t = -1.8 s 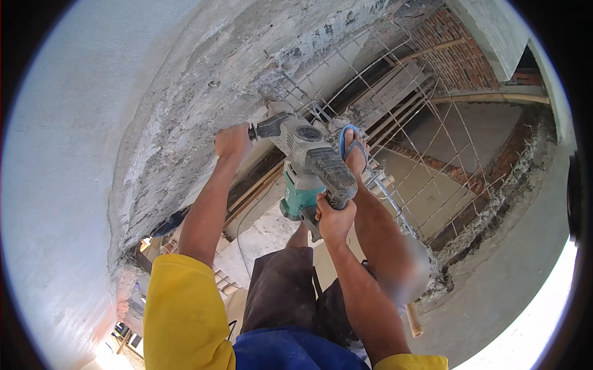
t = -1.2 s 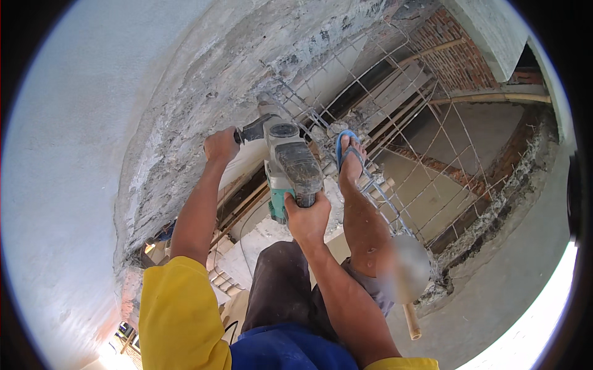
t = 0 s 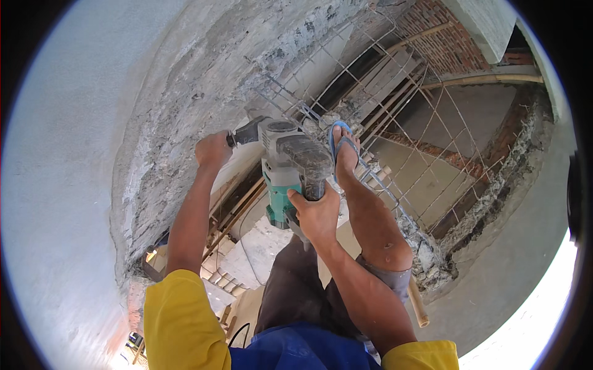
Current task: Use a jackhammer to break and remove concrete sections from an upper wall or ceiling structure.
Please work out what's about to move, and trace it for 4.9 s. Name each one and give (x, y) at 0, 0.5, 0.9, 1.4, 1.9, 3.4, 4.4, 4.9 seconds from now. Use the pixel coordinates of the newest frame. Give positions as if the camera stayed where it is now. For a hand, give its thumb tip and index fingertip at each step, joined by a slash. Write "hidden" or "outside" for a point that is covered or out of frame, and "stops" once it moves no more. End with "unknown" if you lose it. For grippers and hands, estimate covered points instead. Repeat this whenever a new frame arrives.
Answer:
gray and green jackhammer: (284, 151) (288, 175) (290, 169) (285, 163) (331, 153) (330, 131) (325, 128) (330, 149)
left hand: (226, 144)/(226, 140) (223, 158)/(222, 155) (229, 153)/(229, 151) (233, 159)/(230, 155) (251, 133)/(246, 128) (264, 106)/(264, 105) (274, 103)/(274, 102) (276, 109)/(275, 109)
right hand: (292, 192)/(299, 191) (301, 231)/(306, 230) (302, 212)/(305, 210) (297, 211)/(307, 196) (352, 225)/(359, 209) (343, 178)/(348, 178) (340, 161)/(344, 162) (342, 194)/(344, 192)

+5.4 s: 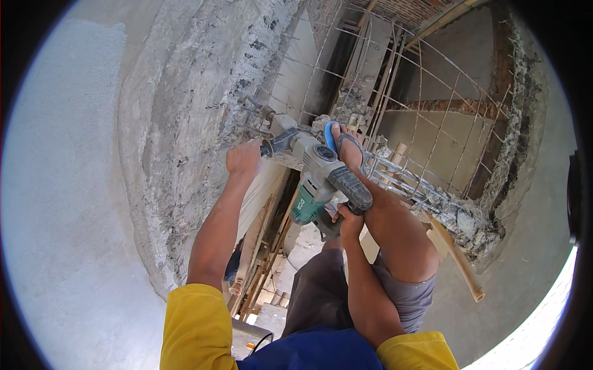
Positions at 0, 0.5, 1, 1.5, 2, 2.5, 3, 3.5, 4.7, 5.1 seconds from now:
gray and green jackhammer: (317, 167) (318, 162) (314, 142) (313, 162) (314, 148) (317, 138) (320, 125) (318, 127) (311, 138) (302, 140)
left hand: (253, 153)/(255, 150) (252, 148)/(254, 144) (239, 129)/(241, 124) (238, 137)/(239, 135) (243, 126)/(245, 124) (248, 121)/(250, 120) (247, 125)/(252, 121) (249, 117)/(252, 114) (245, 130)/(249, 126) (239, 122)/(244, 118)
right hand: (339, 205)/(340, 202) (338, 199)/(340, 197) (331, 180)/(338, 176) (323, 211)/(330, 208) (331, 183)/(333, 185) (337, 172)/(338, 173) (334, 175)/(337, 177) (340, 170)/(343, 170) (326, 175)/(328, 174) (315, 176)/(319, 173)

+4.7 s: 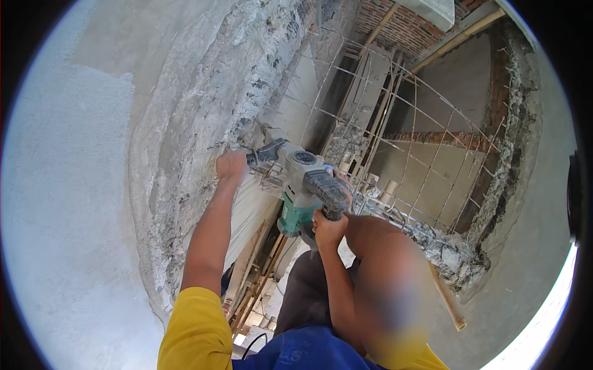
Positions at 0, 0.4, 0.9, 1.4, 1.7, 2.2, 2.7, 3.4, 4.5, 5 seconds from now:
gray and green jackhammer: (301, 175) (293, 177) (285, 159) (282, 168) (278, 196) (320, 220) (317, 215) (335, 241) (364, 219) (363, 228)
left hand: (240, 164)/(244, 159) (235, 156)/(240, 151) (238, 154)/(237, 143) (206, 180)/(206, 160) (202, 183)/(202, 155) unknown
right hand: (314, 211)/(316, 210) (304, 211)/(308, 208) (290, 196)/(295, 194) (286, 208)/(291, 206) (283, 241)/(289, 236) (325, 248)/(329, 246) (321, 243)/(326, 240) (335, 253)/(336, 256) (365, 248)/(371, 243) (362, 256)/(370, 248)

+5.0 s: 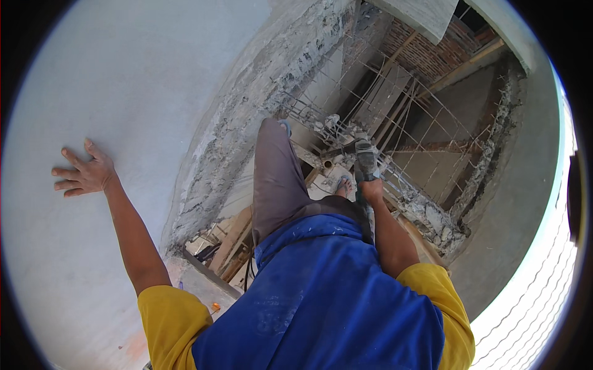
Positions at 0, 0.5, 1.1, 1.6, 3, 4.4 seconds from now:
gray and green jackhammer: (364, 162) (360, 153) (364, 171) (350, 141) (338, 104) (337, 119)
left hand: (91, 138)/(61, 147) (157, 97)/(121, 103) (333, 154)/(335, 141) (318, 105)/(316, 105) (296, 82)/(293, 84) (301, 90)/(299, 92)
right hand: (361, 183)/(367, 184) (356, 180)/(362, 178) (356, 196)/(358, 194) (344, 174)/(344, 173) (345, 131)/(346, 131) (345, 143)/(345, 145)

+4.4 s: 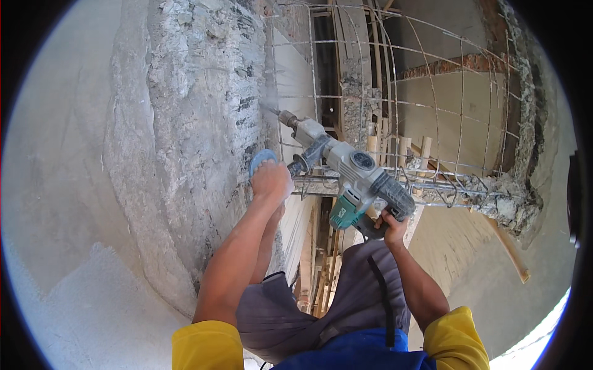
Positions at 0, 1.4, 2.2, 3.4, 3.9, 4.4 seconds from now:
gray and green jackhammer: (356, 176) (347, 166) (337, 177) (325, 180) (321, 173) (321, 181)
left hand: (278, 169)/(277, 170) (267, 159)/(269, 155) (261, 162)/(265, 155) (254, 161)/(254, 157) (252, 162)/(252, 160) (258, 162)/(255, 159)
right hand: (384, 204)/(385, 204) (378, 204)/(380, 199) (363, 215)/(367, 206) (345, 221)/(352, 210) (336, 226)/(339, 218) (336, 220)/(339, 217)

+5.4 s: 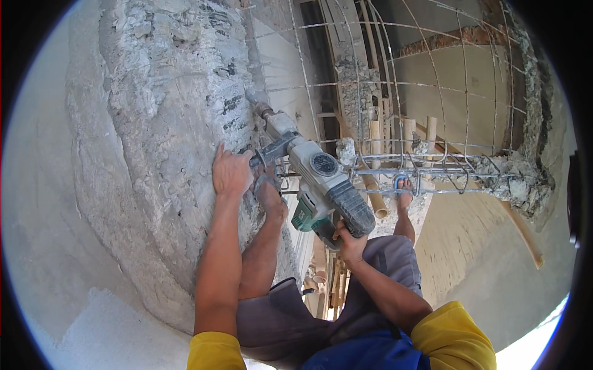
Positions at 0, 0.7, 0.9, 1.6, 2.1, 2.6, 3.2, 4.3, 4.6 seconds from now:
gray and green jackhammer: (319, 179) (319, 192) (320, 192) (319, 183) (348, 144) (328, 204) (346, 158) (342, 135) (329, 162)
left hand: (253, 169)/(247, 162) (250, 170)/(247, 166) (252, 172)/(247, 168) (245, 165)/(247, 162) (262, 147)/(259, 138) (258, 182)/(259, 175) (268, 164)/(260, 145) (256, 153)/(258, 140) (242, 157)/(245, 150)
right hand: (341, 235)/(342, 231) (340, 232)/(342, 227) (340, 233)/(341, 229) (342, 228)/(346, 223) (385, 177)/(385, 179) (349, 249)/(346, 248) (383, 202)/(384, 201) (386, 175)/(388, 178) (357, 210)/(358, 203)

